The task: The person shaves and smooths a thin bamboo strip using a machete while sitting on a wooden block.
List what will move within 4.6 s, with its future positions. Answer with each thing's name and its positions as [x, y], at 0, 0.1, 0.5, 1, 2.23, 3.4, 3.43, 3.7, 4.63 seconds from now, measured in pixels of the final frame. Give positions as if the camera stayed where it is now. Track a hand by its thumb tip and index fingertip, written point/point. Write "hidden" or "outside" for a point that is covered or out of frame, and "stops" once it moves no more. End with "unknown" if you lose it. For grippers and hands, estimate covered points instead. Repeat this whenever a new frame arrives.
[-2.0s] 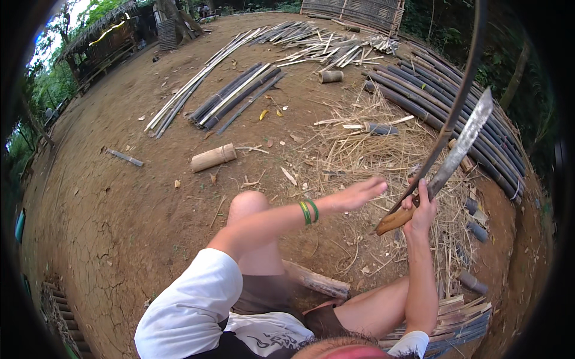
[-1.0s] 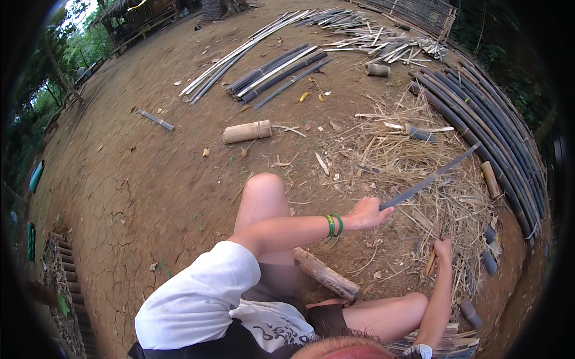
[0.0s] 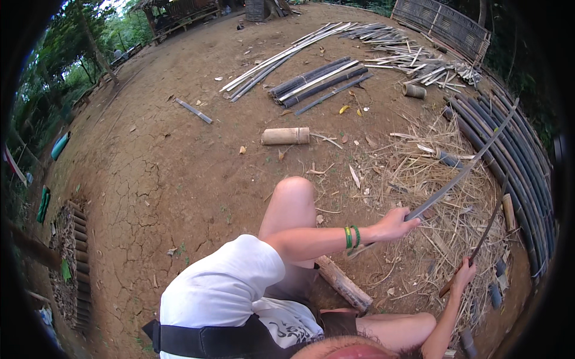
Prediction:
machete with wooden handle: [485, 233] [485, 228] [482, 212] [474, 222] [417, 207] [465, 202] [463, 206] [449, 215] [407, 237]
long thin bamboo strip: [449, 186] [448, 183] [445, 178] [441, 172] [449, 196] [445, 227] [444, 229] [444, 229] [444, 210]
left hand: [419, 221]/[408, 226] [417, 219]/[406, 224] [417, 216]/[406, 221] [412, 211]/[402, 215] [417, 226]/[409, 227] [401, 263]/[398, 255] [402, 264]/[399, 256] [391, 266]/[389, 258] [372, 256]/[361, 249]
right hand: [467, 255]/[465, 258] [467, 249]/[465, 252] [462, 235]/[461, 237] [460, 237]/[458, 247] [432, 246]/[437, 251] [457, 256]/[457, 260] [457, 257]/[457, 261] [455, 261]/[455, 264] [432, 273]/[435, 273]

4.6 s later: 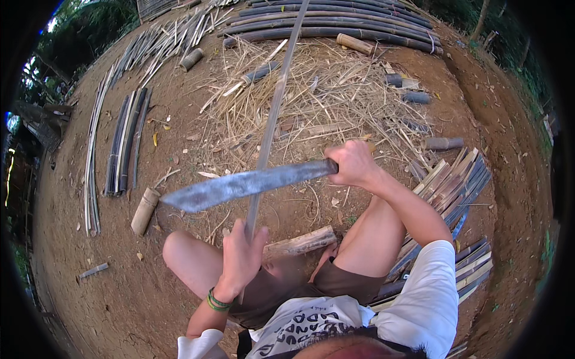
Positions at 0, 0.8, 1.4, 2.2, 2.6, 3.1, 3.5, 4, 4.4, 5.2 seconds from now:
machete with wooden handle: [274, 178] [276, 110] [286, 106] [374, 53] [381, 63] [361, 70] [272, 152] [314, 88] [299, 109] [283, 120]
long thin bamboo strip: [271, 126] [267, 146] [270, 141] [297, 131] [322, 158] [313, 171] [311, 142] [304, 142] [302, 139] [287, 146]
left hand: [265, 230]/[251, 237] [270, 227]/[261, 234] [265, 252]/[255, 256] [259, 301]/[245, 304] [267, 313]/[249, 313] [287, 237]/[291, 232] [297, 205]/[301, 211] [289, 215]/[291, 225] [287, 221]/[289, 229] [277, 219]/[279, 227]
right hand: [332, 170]/[334, 166] [337, 139]/[343, 138] [345, 129]/[349, 128] [372, 85]/[376, 90] [357, 68]/[346, 74] [335, 87]/[333, 95] [328, 177]/[334, 178] [355, 138]/[359, 140] [349, 145]/[350, 144] [343, 149]/[348, 147]

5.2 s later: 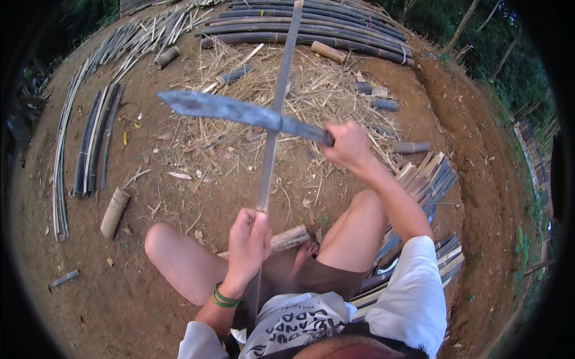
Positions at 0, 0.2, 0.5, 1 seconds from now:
machete with wooden handle: [265, 118] [255, 142] [260, 132] [262, 162]
left hand: [262, 213]/[263, 221] [263, 224]/[263, 231] [262, 230]/[263, 238] [262, 244]/[263, 249]

